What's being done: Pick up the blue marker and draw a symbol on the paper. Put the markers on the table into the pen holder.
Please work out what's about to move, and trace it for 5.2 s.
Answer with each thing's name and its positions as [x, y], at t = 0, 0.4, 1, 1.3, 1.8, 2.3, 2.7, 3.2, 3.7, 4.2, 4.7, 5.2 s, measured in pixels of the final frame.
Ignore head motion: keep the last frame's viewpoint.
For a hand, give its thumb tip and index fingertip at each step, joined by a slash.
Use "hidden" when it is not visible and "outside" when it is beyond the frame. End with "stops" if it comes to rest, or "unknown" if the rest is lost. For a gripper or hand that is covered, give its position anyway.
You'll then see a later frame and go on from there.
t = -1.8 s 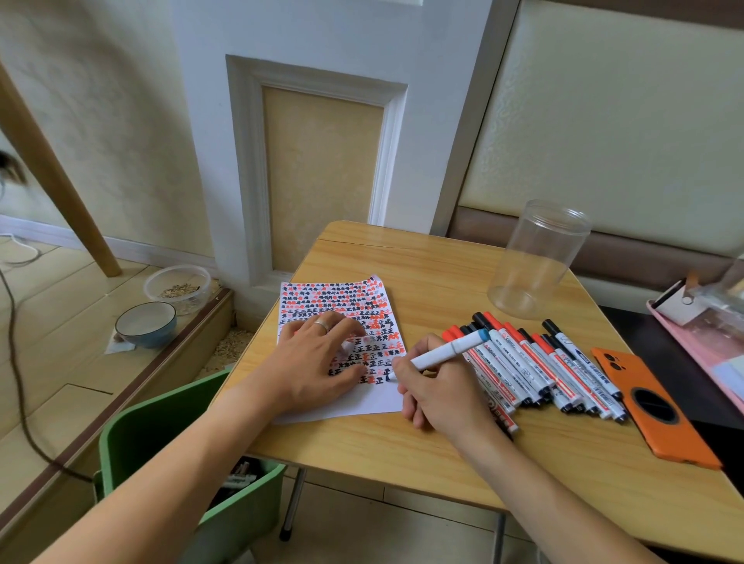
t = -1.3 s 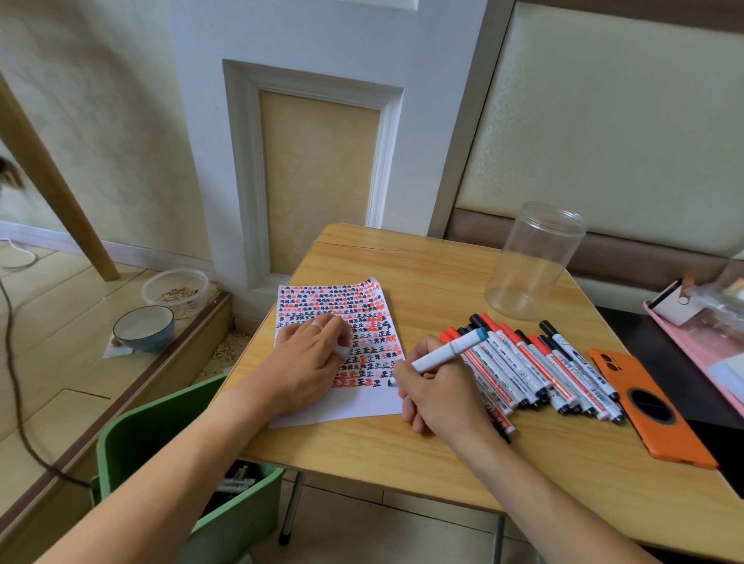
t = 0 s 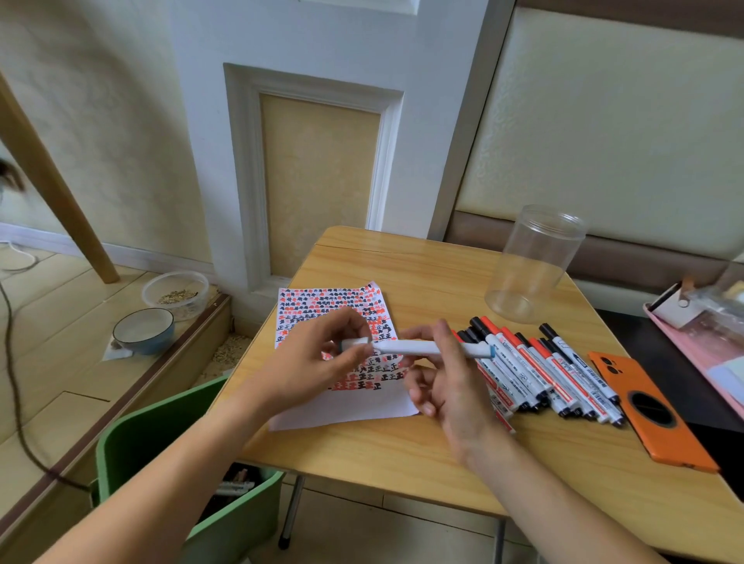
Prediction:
white marker with blue end: [429, 348] [430, 351] [401, 340] [378, 352] [380, 359] [375, 358] [315, 325] [175, 422] [205, 496] hidden hidden hidden
small white marker cap: [355, 344] [355, 340] [353, 334] [337, 341] [331, 349] [326, 348] hidden hidden hidden hidden hidden hidden
left hand: [372, 345]/[367, 346] [369, 351]/[366, 343] [371, 343]/[366, 339] [379, 367]/[375, 340] [371, 364]/[366, 359] [366, 365]/[361, 349] [308, 343]/[304, 330] [187, 420]/[169, 417] [225, 346]/[226, 347] [385, 342]/[382, 336] [404, 334]/[400, 331] [552, 255]/[506, 222]
right hand: [431, 322]/[400, 339] [432, 327]/[410, 345] [436, 324]/[415, 341] [409, 351]/[401, 360] [386, 359]/[396, 361] [383, 360]/[391, 362] [361, 347]/[380, 315] [323, 375]/[323, 345] [325, 375]/[326, 344] [424, 359]/[461, 319] [429, 359]/[461, 325] [431, 371]/[449, 355]

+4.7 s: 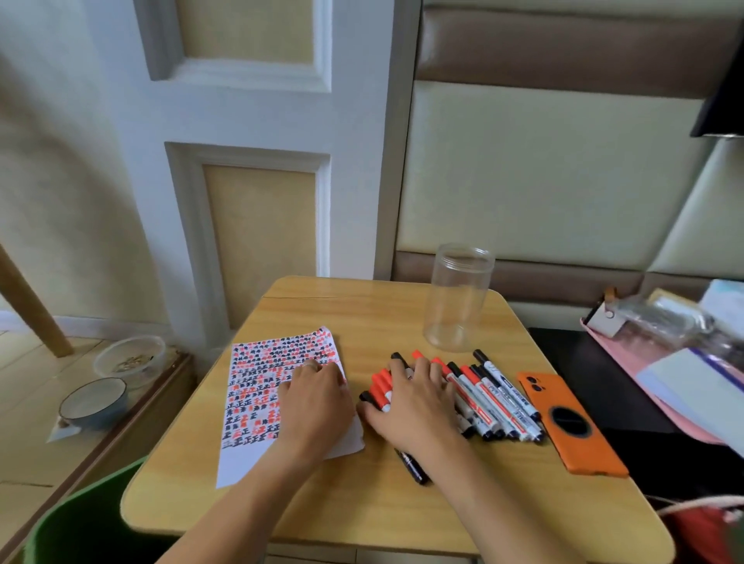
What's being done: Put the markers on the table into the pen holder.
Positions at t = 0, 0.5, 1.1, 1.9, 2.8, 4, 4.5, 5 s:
clear plastic pen holder jar: [458, 297] [458, 297] [427, 276] [309, 329] [308, 336] [330, 339] stops
bunch of red and black markers: [398, 409] [398, 409] [405, 413] [398, 409] [355, 294] [314, 335] [320, 343] [320, 344]
bunch of red and black markers: [462, 401] [462, 401] [462, 401] [462, 401] [462, 401] [462, 401] [431, 402] [409, 400]
left hand: [338, 377]/[337, 374] [460, 288]/[423, 262] [449, 269]/[402, 220] [333, 354]/[292, 274] [359, 350]/[322, 276] [348, 367]/[318, 301] [350, 372]/[318, 304] [352, 374]/[319, 304]
right hand: [360, 400]/[392, 361] [364, 410]/[384, 392] [365, 394]/[388, 370] [375, 391]/[390, 344] [358, 270]/[382, 249] [404, 353]/[431, 349] [391, 375]/[438, 353] [388, 379]/[416, 361]

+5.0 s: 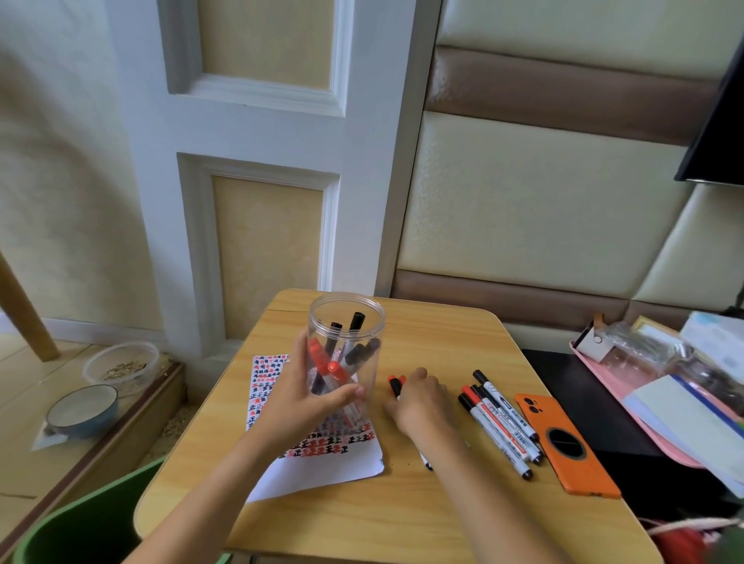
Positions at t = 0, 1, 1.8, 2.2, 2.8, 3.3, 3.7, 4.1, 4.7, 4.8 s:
clear plastic pen holder jar: [344, 361] [338, 352] [342, 354] [343, 359] [395, 374] [396, 375] [385, 375] [383, 370] [368, 378] [369, 379]
bunch of red and black markers: [343, 364] [331, 364] [333, 365] [337, 370] [388, 383] [389, 385] [379, 387] [373, 381] [359, 384] [361, 385]
bunch of red and black markers: [414, 419] [329, 274] [338, 322] [329, 347] [414, 369] [419, 375] [402, 376] [388, 364] [360, 380] [362, 381]
bunch of mostly black-capped markers: [502, 423] [502, 423] [502, 423] [502, 423] [502, 423] [470, 415] [456, 447] [482, 256] [351, 302] [352, 304]
left hand: [365, 392]/[334, 322] [365, 396]/[332, 312] [364, 382]/[334, 316] [367, 382]/[335, 321] [415, 402]/[386, 337] [415, 406]/[382, 339] [404, 407]/[368, 339] [400, 409]/[367, 327] [397, 406]/[358, 328] [395, 407]/[360, 328]
right hand: [392, 397]/[419, 379] [343, 260]/[353, 253] [330, 289]/[361, 279] [337, 282]/[345, 310] [446, 396]/[482, 379] [453, 413]/[454, 377] [435, 417]/[448, 375] [455, 240]/[465, 239] [339, 268]/[361, 297] [341, 272]/[356, 303]

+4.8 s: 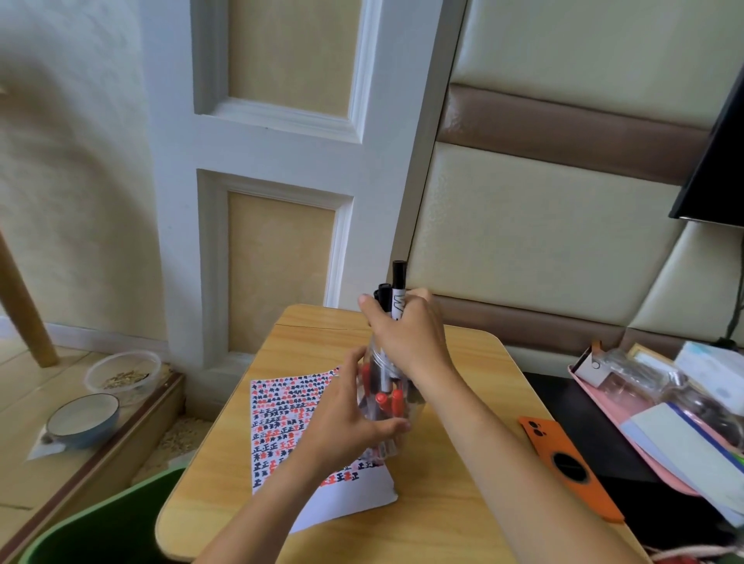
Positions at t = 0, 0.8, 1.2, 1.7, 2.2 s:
bunch of mostly black-capped markers: [389, 329] [405, 359] [403, 383] [403, 404] [401, 405]
right hand: [365, 294]/[378, 324] [368, 322]/[393, 337] [382, 326]/[399, 332] [387, 333]/[400, 358] [371, 321]/[375, 338]

